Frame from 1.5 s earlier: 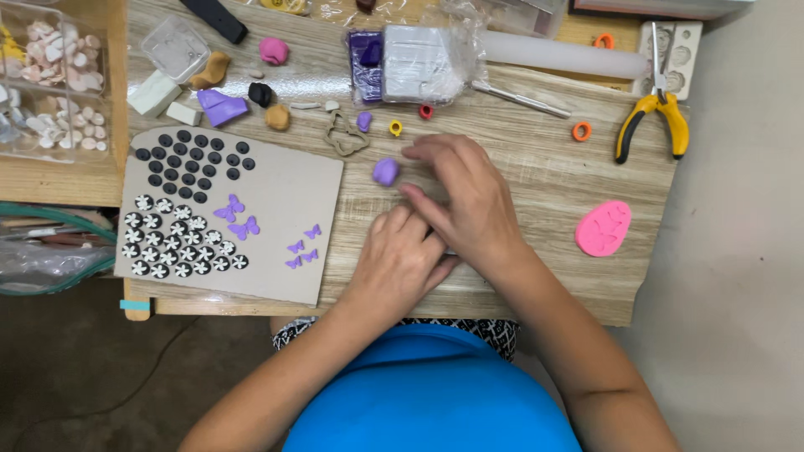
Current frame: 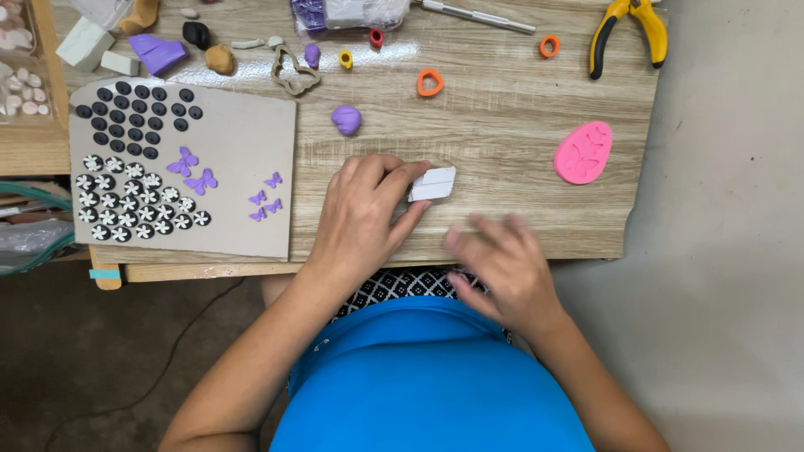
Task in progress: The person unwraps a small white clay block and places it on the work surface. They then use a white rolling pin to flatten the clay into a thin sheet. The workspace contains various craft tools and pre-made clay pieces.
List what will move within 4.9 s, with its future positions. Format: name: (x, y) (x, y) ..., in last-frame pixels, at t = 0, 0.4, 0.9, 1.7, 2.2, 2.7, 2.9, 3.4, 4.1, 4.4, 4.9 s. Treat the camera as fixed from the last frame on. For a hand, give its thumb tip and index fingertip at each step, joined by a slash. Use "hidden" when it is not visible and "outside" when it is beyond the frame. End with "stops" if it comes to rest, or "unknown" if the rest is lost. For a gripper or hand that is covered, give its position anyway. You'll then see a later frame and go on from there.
white clay block: (432, 185) (435, 188) (437, 186) (445, 190) (449, 192) (445, 196) (444, 195) (445, 187) (444, 202) stops
white rolling pin: outside outside outside outside outside outside outside outside outside outside (537, 110)
left hand: (419, 201)/(423, 171) (422, 206)/(426, 174) (425, 202)/(429, 170) (445, 207)/(433, 178) (445, 216)/(442, 160) (442, 205)/(438, 189) (439, 203)/(437, 186) (435, 187)/(434, 161) outside outside (462, 209)/(427, 151)
right hand: (445, 274)/(450, 251) (455, 309)/(456, 305) (455, 308)/(447, 296) (476, 203)/(477, 204) (461, 201)/(467, 176) (457, 201)/(460, 186) (455, 200)/(457, 187) (480, 129)/(479, 114) (527, 2)/outside (576, 4)/outside (551, 164)/(573, 127)

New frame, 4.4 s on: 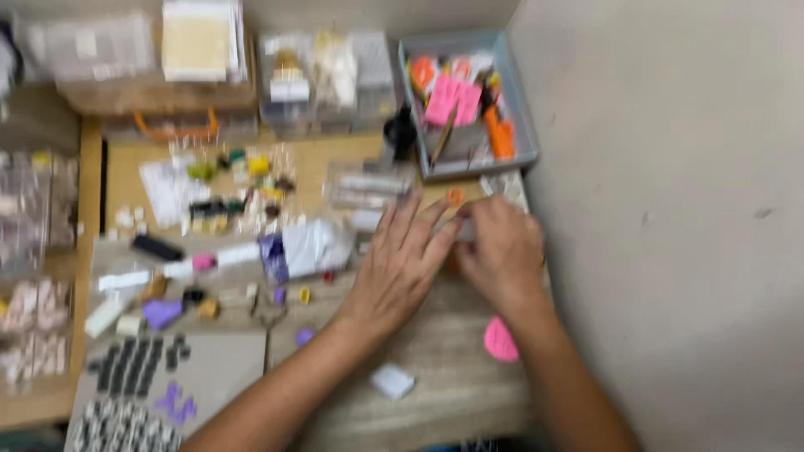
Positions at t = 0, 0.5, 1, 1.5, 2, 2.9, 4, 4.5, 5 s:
white rolling pin: (452, 229) (455, 314) (452, 370) (401, 439) (394, 428) (398, 407) (393, 402) (389, 406) (389, 408)
left hand: (442, 247)/(457, 223) (409, 406)/(372, 362) outside/(389, 392) (370, 409)/(346, 358) (367, 385)/(348, 333) (375, 370)/(359, 395) (365, 370)/(352, 395) (366, 371)/(353, 398) (362, 382)/(352, 406)
right hand: (465, 241)/(464, 218) (477, 354)/(484, 325) (473, 404)/(478, 377) (419, 449)/(423, 418) (424, 381)/(433, 329) (416, 356)/(437, 380) (412, 347)/(432, 364) (419, 366)/(436, 386) (410, 367)/(427, 385)

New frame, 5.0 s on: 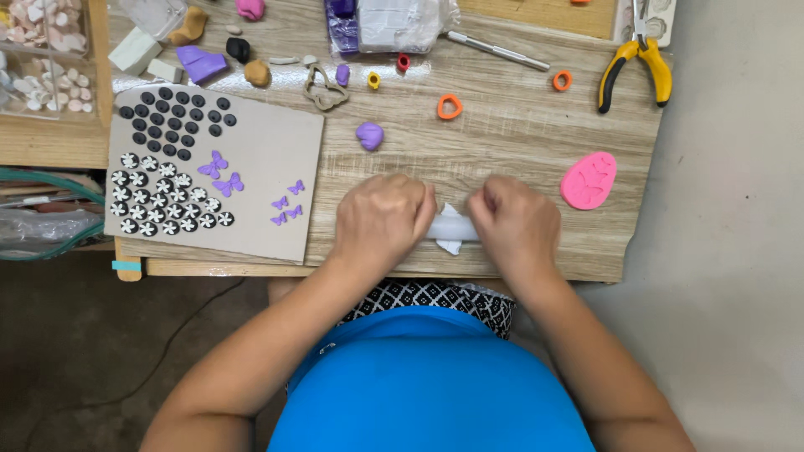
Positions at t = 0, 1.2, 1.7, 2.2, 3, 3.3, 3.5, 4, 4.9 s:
left hand: (431, 192)/(412, 216) (425, 174)/(401, 195) (438, 184)/(415, 206) (428, 180)/(410, 201) (423, 177)/(408, 199) (428, 171)/(411, 194) (428, 179)/(410, 200) (432, 169)/(413, 190) (421, 173)/(404, 194)
right hand: (476, 195)/(492, 216) (504, 186)/(521, 216) (491, 219)/(506, 248) (497, 193)/(512, 220) (488, 197)/(503, 221) (493, 199)/(508, 224) (493, 196)/(508, 222) (490, 198)/(506, 221) (484, 176)/(499, 199)

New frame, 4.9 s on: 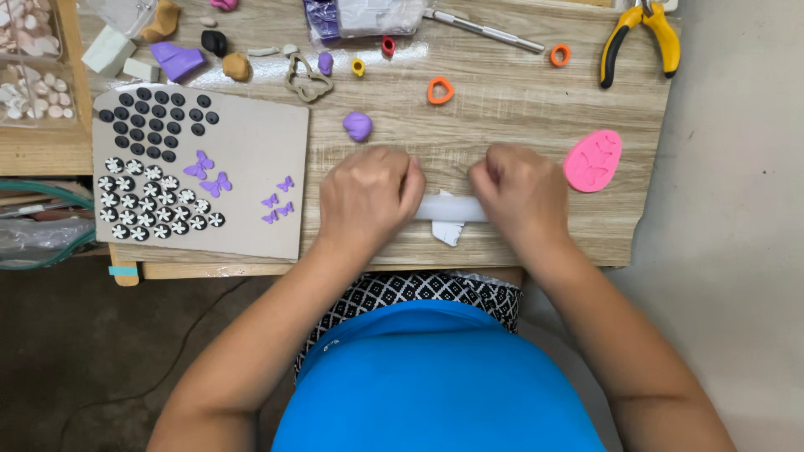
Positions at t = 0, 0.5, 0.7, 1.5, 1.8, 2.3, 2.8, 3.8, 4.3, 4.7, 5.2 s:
white rolling pin: (448, 208) (446, 204) (445, 199) (446, 198) (445, 192) (443, 195) (442, 195) (444, 231) (445, 223) stops
left hand: (413, 163)/(397, 185) (414, 157)/(399, 180) (411, 154)/(396, 177) (414, 160)/(399, 177) (410, 146)/(397, 167) (410, 160)/(396, 177) (415, 146)/(398, 166) (432, 169)/(400, 188) (424, 170)/(401, 194) (429, 165)/(405, 190) (427, 173)/(406, 200)
right hand: (482, 162)/(498, 185) (478, 163)/(494, 182) (478, 153)/(497, 175) (478, 157)/(495, 180) (474, 146)/(494, 169) (470, 153)/(490, 172) (472, 174)/(495, 189) (476, 191)/(505, 228) (485, 175)/(505, 207) (491, 178)/(508, 202) (490, 191)/(504, 217)

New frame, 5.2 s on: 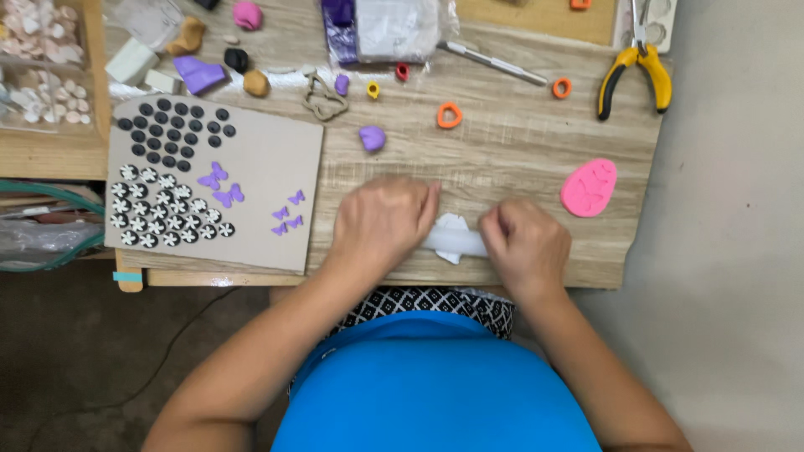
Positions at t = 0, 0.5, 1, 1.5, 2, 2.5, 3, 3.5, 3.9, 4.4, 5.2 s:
white rolling pin: (452, 240) (453, 227) (451, 236) (453, 216) (453, 229) (453, 218) (453, 225) (457, 221) (449, 224) (523, 226) (517, 219)
left hand: (436, 194)/(414, 218) (440, 174)/(415, 197) (429, 189)/(410, 212) (436, 163)/(414, 186) (431, 193)/(412, 213) (433, 171)/(409, 193) (433, 192)/(413, 211) (437, 185)/(416, 203) (451, 299)/(416, 301) (460, 257)/(449, 235) (455, 214)/(450, 201)
right hand: (493, 211)/(506, 237) (495, 188)/(512, 215) (490, 208)/(505, 237) (486, 173)/(504, 196) (494, 201)/(507, 233) (492, 183)/(507, 210) (487, 201)/(501, 226) (490, 183)/(507, 212) (502, 217)/(505, 235) (584, 229)/(557, 255) (580, 218)/(552, 243)

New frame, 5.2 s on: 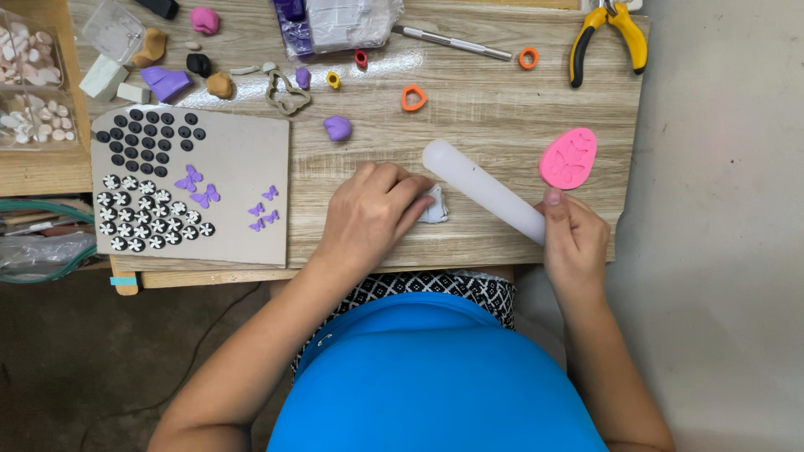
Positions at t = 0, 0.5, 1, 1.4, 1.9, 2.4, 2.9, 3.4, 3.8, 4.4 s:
white clay block: (433, 206) (419, 188) stops
white rolling pin: (495, 198) (420, 222) (416, 214) (420, 207) (426, 193) (423, 199) (426, 203) (429, 176) (430, 175) (434, 196)
left hand: (426, 198)/(422, 185) (402, 197)/(374, 206) (391, 172)/(375, 196) (397, 162)/(380, 185) (400, 146)/(380, 171) (396, 149)/(382, 176) (399, 160)/(386, 189) (402, 127)/(385, 152) (401, 132)/(388, 155) (413, 175)/(394, 193)
right hand: (557, 192)/(533, 220) (444, 197)/(465, 218) (449, 184)/(473, 212) (452, 160)/(471, 198) (458, 130)/(484, 169) (461, 148)/(479, 186) (456, 159)/(477, 194) (456, 111)/(481, 151) (454, 118)/(478, 157) (462, 165)/(478, 178)

